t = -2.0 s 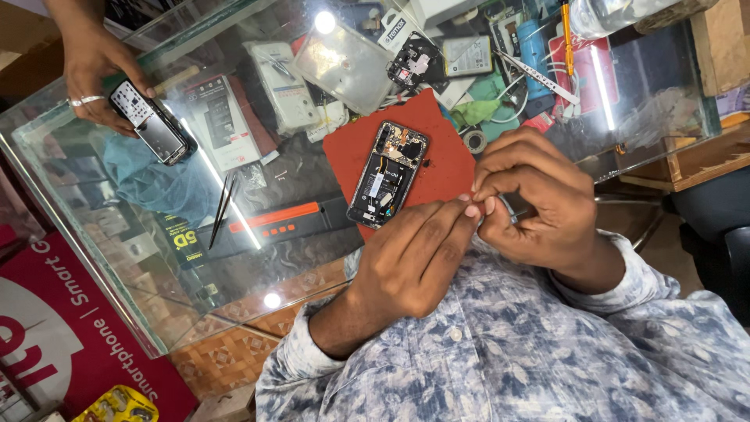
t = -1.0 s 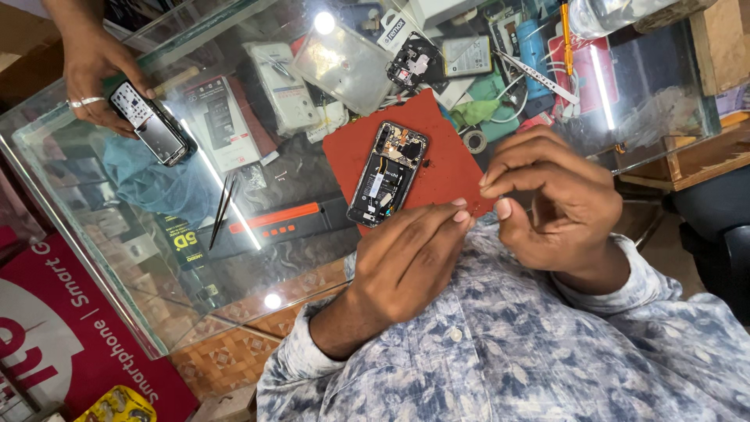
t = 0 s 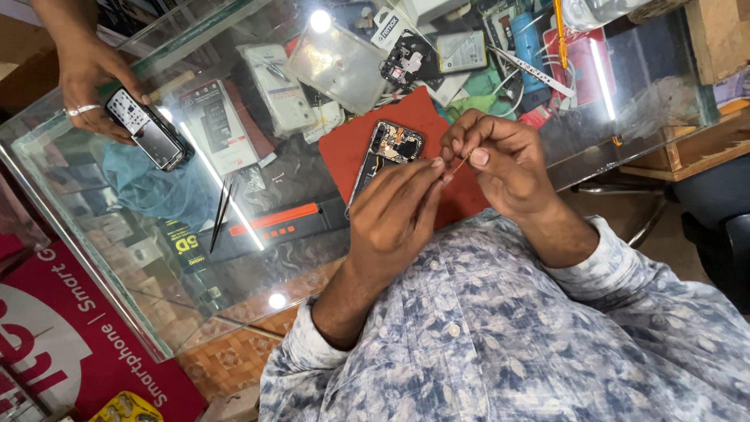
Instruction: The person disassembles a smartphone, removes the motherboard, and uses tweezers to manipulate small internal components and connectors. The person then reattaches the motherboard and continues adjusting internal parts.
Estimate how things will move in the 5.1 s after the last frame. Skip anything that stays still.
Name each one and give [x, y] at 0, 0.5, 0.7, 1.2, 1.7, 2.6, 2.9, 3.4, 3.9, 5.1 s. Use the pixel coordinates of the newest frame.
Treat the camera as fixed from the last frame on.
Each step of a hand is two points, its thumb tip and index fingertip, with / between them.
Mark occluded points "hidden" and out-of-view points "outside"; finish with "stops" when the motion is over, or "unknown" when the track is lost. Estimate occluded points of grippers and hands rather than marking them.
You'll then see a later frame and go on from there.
small orange flex cable: [457, 166] [456, 159] [457, 161] [457, 164] [458, 162] [472, 129] [488, 119] [466, 192] [473, 246] [464, 236]
left hand: [440, 177]/[436, 163] [438, 174]/[438, 163] [439, 174]/[440, 162] [447, 177]/[446, 165] [446, 174]/[446, 165] [440, 171]/[435, 163] [423, 165]/[414, 156] [461, 215]/[447, 191] [467, 250]/[458, 243] [452, 240]/[441, 234]
right hand: [475, 154]/[467, 154] [471, 160]/[461, 154] [469, 159]/[459, 156] [470, 154]/[460, 154] [472, 154]/[464, 154] [487, 115]/[479, 120] [507, 108]/[499, 111] [480, 190]/[484, 192] [483, 245]/[479, 239] [479, 233]/[473, 221]

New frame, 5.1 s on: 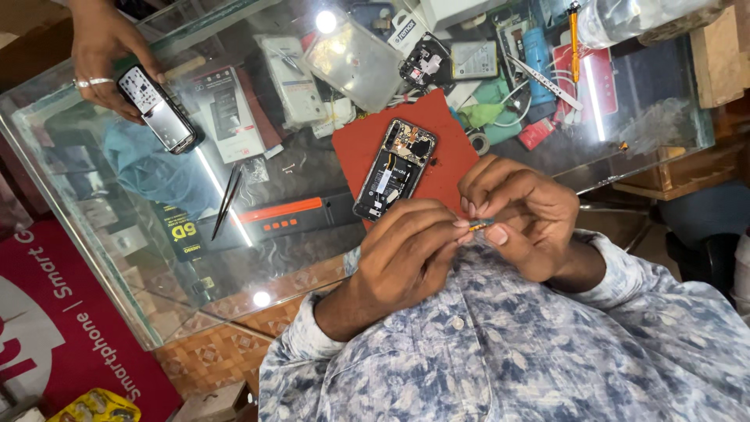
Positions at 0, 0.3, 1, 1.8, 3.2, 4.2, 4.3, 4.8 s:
opened black smartphone: [395, 171] [395, 171] [395, 171] [397, 165] [391, 188] [394, 211] [396, 211] [408, 210]
phone motherboard with cameras: [410, 142] [410, 142] [410, 142] [406, 137] [390, 152] [394, 170] [397, 169] [404, 172]
small orange flex cable: [478, 226] [481, 218] [485, 173] [544, 128] [422, 74] hidden hidden hidden
left hand: [465, 230]/[457, 222] [460, 223]/[459, 216] [465, 179]/[464, 161] [416, 183]/[374, 136] [392, 174]/[378, 146] [406, 205]/[374, 149] [413, 206]/[376, 149] [428, 210]/[392, 146]
right hand: [492, 224]/[487, 212] [491, 220]/[483, 206] [497, 161]/[489, 161] [555, 118]/[553, 118] [438, 74]/[425, 62] [426, 196]/[428, 145] [426, 193]/[427, 145] [447, 162]/[438, 135]

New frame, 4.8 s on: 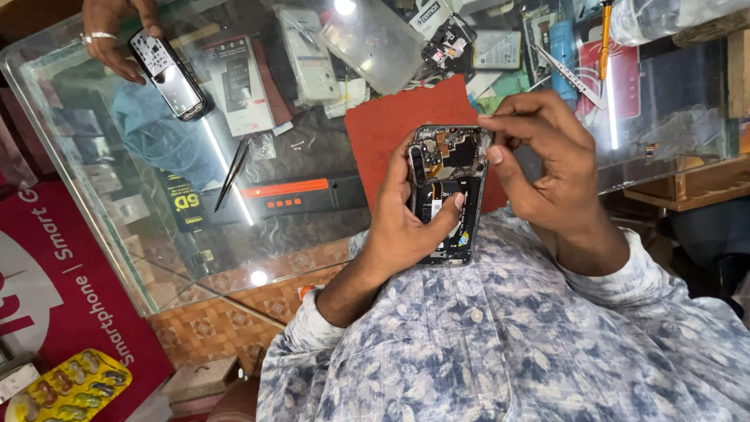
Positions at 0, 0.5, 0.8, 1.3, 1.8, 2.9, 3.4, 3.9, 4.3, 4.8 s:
opened black smartphone: [446, 195] [440, 190] [436, 184] [438, 184] [436, 190] [435, 187] [435, 186] [435, 190] [435, 191] [437, 196]
left hand: [459, 199]/[429, 129] [452, 194]/[419, 123] [446, 184]/[412, 118] [448, 182]/[416, 117] [439, 182]/[411, 122] [427, 183]/[413, 122] [428, 176]/[409, 117] [430, 180]/[413, 122] [417, 165]/[424, 125] [420, 168]/[427, 133]
right hand: [488, 149]/[484, 119] [467, 165]/[470, 132] [455, 173]/[459, 130] [463, 158]/[476, 143] [477, 144]/[483, 128] [477, 131]/[481, 119] [477, 135]/[477, 123] [478, 140]/[478, 127] [471, 144]/[475, 123] [471, 148]/[472, 127]

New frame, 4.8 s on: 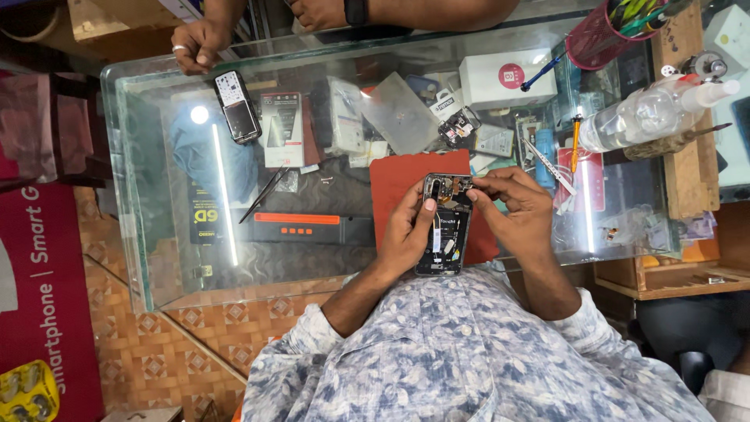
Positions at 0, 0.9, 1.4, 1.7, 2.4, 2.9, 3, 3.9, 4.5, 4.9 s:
left hand: [433, 203]/[440, 179] [432, 203]/[439, 180] [443, 213]/[439, 180] [442, 222]/[436, 183] [448, 218]/[438, 181] [458, 227]/[438, 182] [456, 225]/[437, 181] [454, 217]/[438, 181] [440, 207]/[444, 183] [436, 206]/[444, 186]

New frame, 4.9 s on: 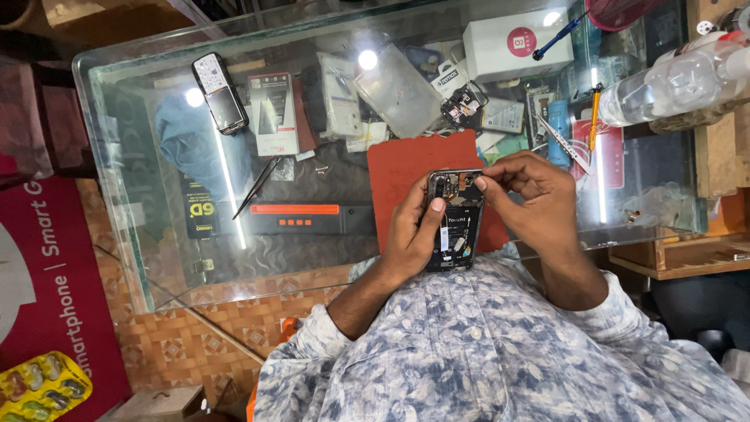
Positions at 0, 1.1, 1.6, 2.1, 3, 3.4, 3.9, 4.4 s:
left hand: [440, 200]/[448, 176] [439, 200]/[450, 177] [438, 198]/[450, 177] [471, 214]/[445, 165] [469, 222]/[448, 162] [470, 221]/[447, 162] [470, 218]/[447, 165] [437, 194]/[451, 181]

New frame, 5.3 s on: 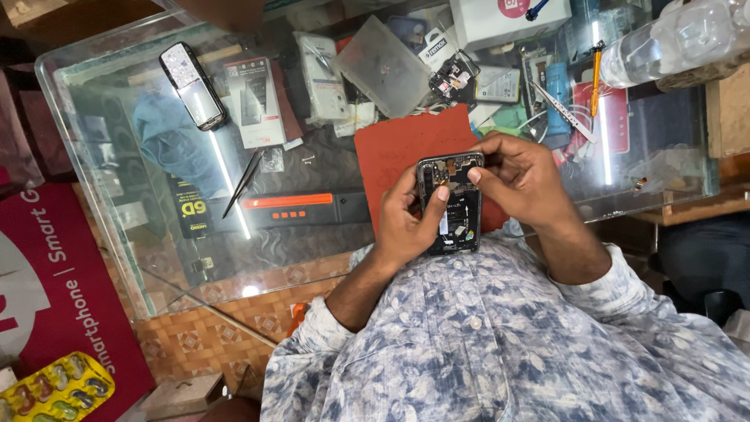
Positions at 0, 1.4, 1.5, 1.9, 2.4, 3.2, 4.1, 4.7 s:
opened black smartphone: [450, 203] [451, 206] [440, 199] [408, 188] [415, 183] [431, 168] stops
phone motherboard with cameras: [450, 173] [448, 178] [438, 168] [404, 153] [413, 149] [432, 139] stops
small orange flex cable: hidden hidden hidden hidden hidden [543, 164] [549, 161] [538, 188]
left hand: [443, 190]/[444, 169] [448, 191]/[445, 170] [436, 183]/[433, 165] [403, 162]/[399, 149] [400, 154]/[386, 143] [537, 166]/[544, 150] [540, 165]/[551, 148] [516, 189]/[529, 179]
right hand: [473, 173]/[469, 158] [459, 164]/[461, 158] [466, 135]/[467, 133] [461, 94]/[465, 90] [475, 97]/[489, 85] [554, 165]/[568, 147] [554, 164]/[550, 158] [547, 188]/[553, 181]

